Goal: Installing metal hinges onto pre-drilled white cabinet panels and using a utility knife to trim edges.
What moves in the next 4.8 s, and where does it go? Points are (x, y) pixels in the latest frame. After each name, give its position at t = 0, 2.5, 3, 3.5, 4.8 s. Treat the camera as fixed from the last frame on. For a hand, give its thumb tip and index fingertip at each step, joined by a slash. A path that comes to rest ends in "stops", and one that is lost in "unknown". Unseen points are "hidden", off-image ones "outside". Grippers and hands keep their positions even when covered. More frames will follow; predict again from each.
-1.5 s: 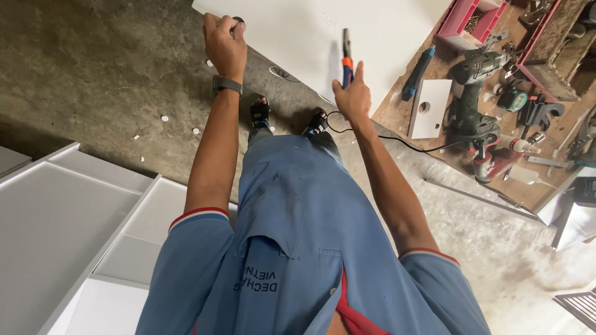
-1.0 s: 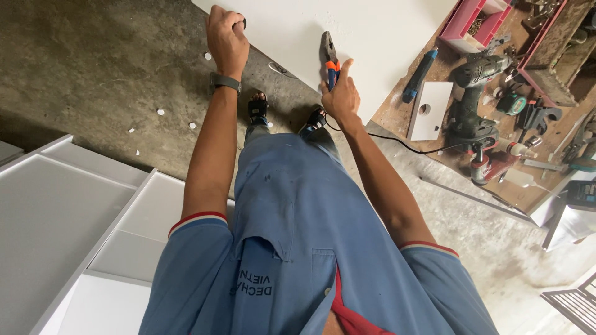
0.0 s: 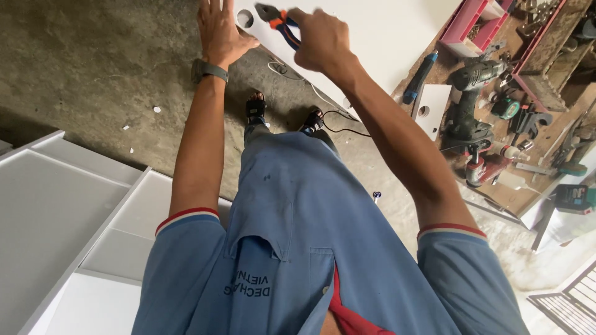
orange and blue pliers: (282, 23) hidden hidden hidden (526, 143)
left hand: (255, 37)/outside (257, 28)/outside (253, 29)/outside (264, 35)/outside (540, 47)/(551, 44)

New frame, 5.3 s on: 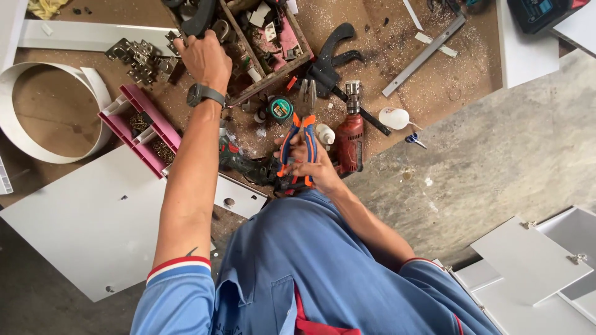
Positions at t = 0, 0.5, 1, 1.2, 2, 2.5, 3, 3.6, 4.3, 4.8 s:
orange and blue pliers: (303, 128) (306, 129) (303, 131) (302, 125) (244, 167) (199, 230) (169, 277) (157, 289) (163, 269) (169, 265)
small black piece: hidden hidden hidden (275, 31) (205, 160) (160, 228) (133, 284) (117, 308) (124, 280) (128, 282)
left hand: (213, 46)/(213, 44) (262, 23)/(272, 14) (268, 34)/(271, 27) (273, 32)/(265, 21) (207, 169)/(197, 157) (160, 235)/(152, 226) (127, 290)/(124, 281) (113, 313)/(115, 306) (120, 290)/(111, 283) (126, 295)/(117, 284)
right hand: (298, 171)/(294, 140) (300, 173)/(294, 140) (301, 175)/(293, 140) (298, 171)/(291, 135) (268, 198)/(241, 164) (228, 251)/(203, 238) (199, 290)/(168, 282) (195, 309)/(160, 297) (200, 271)/(165, 275) (207, 269)/(177, 268)

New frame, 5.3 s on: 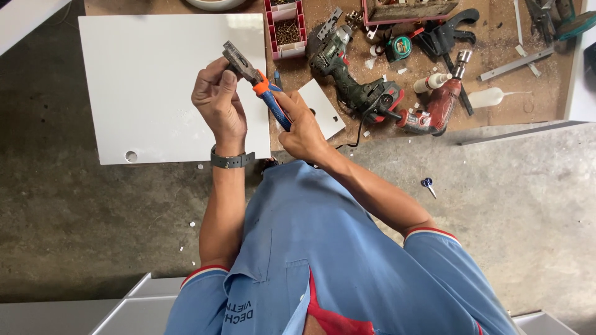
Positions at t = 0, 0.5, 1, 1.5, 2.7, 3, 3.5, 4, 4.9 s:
orange and blue pliers: (264, 89) (261, 93) (259, 90) (258, 86) (291, 77) (293, 74) (297, 71) (301, 59) (296, 66)
small black piece: (233, 67) (230, 73) (228, 75) (227, 66) (252, 46) (271, 52) (269, 39) (273, 41) (267, 50)
left hand: (229, 73)/(226, 64) (224, 82)/(219, 77) (222, 83)/(219, 76) (229, 73)/(225, 64) (244, 39)/(249, 49) (263, 44)/(271, 38) (265, 37)/(275, 33) (264, 34)/(263, 45) (262, 45)/(260, 53)
right hand: (289, 128)/(267, 92) (287, 128)/(268, 94) (285, 124)/(269, 72) (273, 113)/(267, 78) (299, 118)/(283, 84) (303, 116)/(284, 76) (301, 114)/(299, 77) (315, 100)/(315, 42) (314, 98)/(310, 52)

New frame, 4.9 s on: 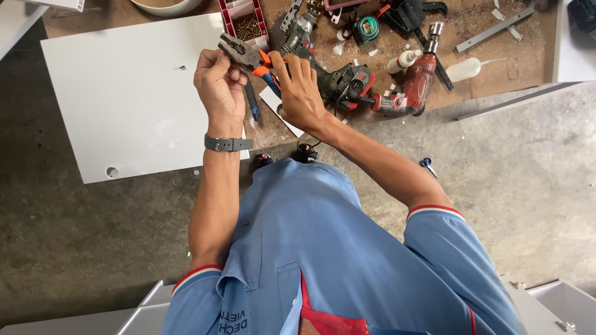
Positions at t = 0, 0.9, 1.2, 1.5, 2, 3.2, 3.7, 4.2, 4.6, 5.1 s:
orange and blue pliers: (264, 68) (270, 103) (269, 113) (268, 128) (270, 162) (243, 179) (224, 172) (199, 150) (193, 134) (200, 112)
small black piece: (229, 56) (198, 151) (159, 166) (121, 181) (158, 151) (181, 135) hidden hidden hidden hidden
left hand: (224, 51)/(222, 60) (193, 150)/(192, 148) (143, 206)/(139, 204) (124, 179)/(116, 182) (163, 150)/(152, 147) (180, 134)/(178, 132) (187, 127)/(190, 115) (185, 120)/(183, 108) (188, 117)/(186, 109) (203, 113)/(200, 77)
right hand: (288, 97)/(274, 52) (273, 126)/(263, 113) (269, 136)/(263, 122) (267, 152)/(263, 135) (264, 181)/(265, 165) (231, 194)/(236, 179) (207, 188)/(217, 174) (184, 164)/(192, 154) (179, 155)/(195, 136) (188, 134)/(210, 112)

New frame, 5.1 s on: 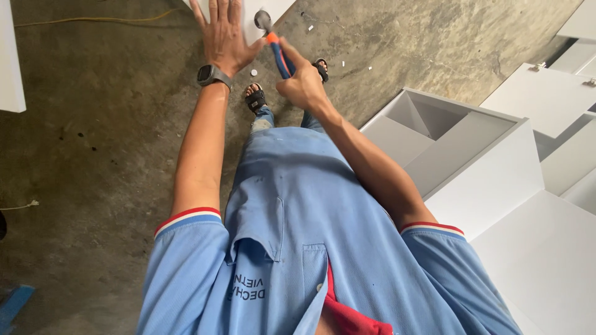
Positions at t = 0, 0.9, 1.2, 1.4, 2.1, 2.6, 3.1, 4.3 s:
orange and blue pliers: (276, 47) (283, 37) (278, 44) (276, 48) (340, 70) outside hidden hidden
left hand: (268, 39)/outside (271, 37)/outside (271, 42)/outside (272, 46)/outside (210, 115)/(207, 103) (170, 130)/(165, 131) outside unknown
right hand: (283, 85)/(285, 36) (293, 78)/(283, 38) (293, 78)/(286, 39) (289, 82)/(283, 43) (339, 86)/(331, 68) (318, 2)/outside unknown

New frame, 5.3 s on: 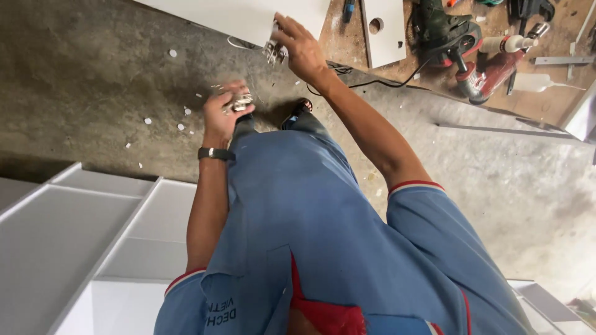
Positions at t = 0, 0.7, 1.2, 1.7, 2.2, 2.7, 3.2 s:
metal cabinet hinge: (275, 48) (291, 65) (284, 47) (293, 50) (299, 55) (295, 53) (301, 56)
metal cabinet hinge: (237, 100) (283, 86) (271, 79) (162, 4) outside outside outside
left hand: (229, 96)/(239, 89) (286, 64)/(286, 67) (263, 59)/(266, 64) outside/(154, 0) outside outside outside
right hand: (292, 45)/(276, 41) (305, 79)/(290, 28) (311, 78)/(291, 34) (315, 85)/(300, 39) (318, 82)/(303, 39) (312, 84)/(302, 39) (318, 87)/(308, 42)

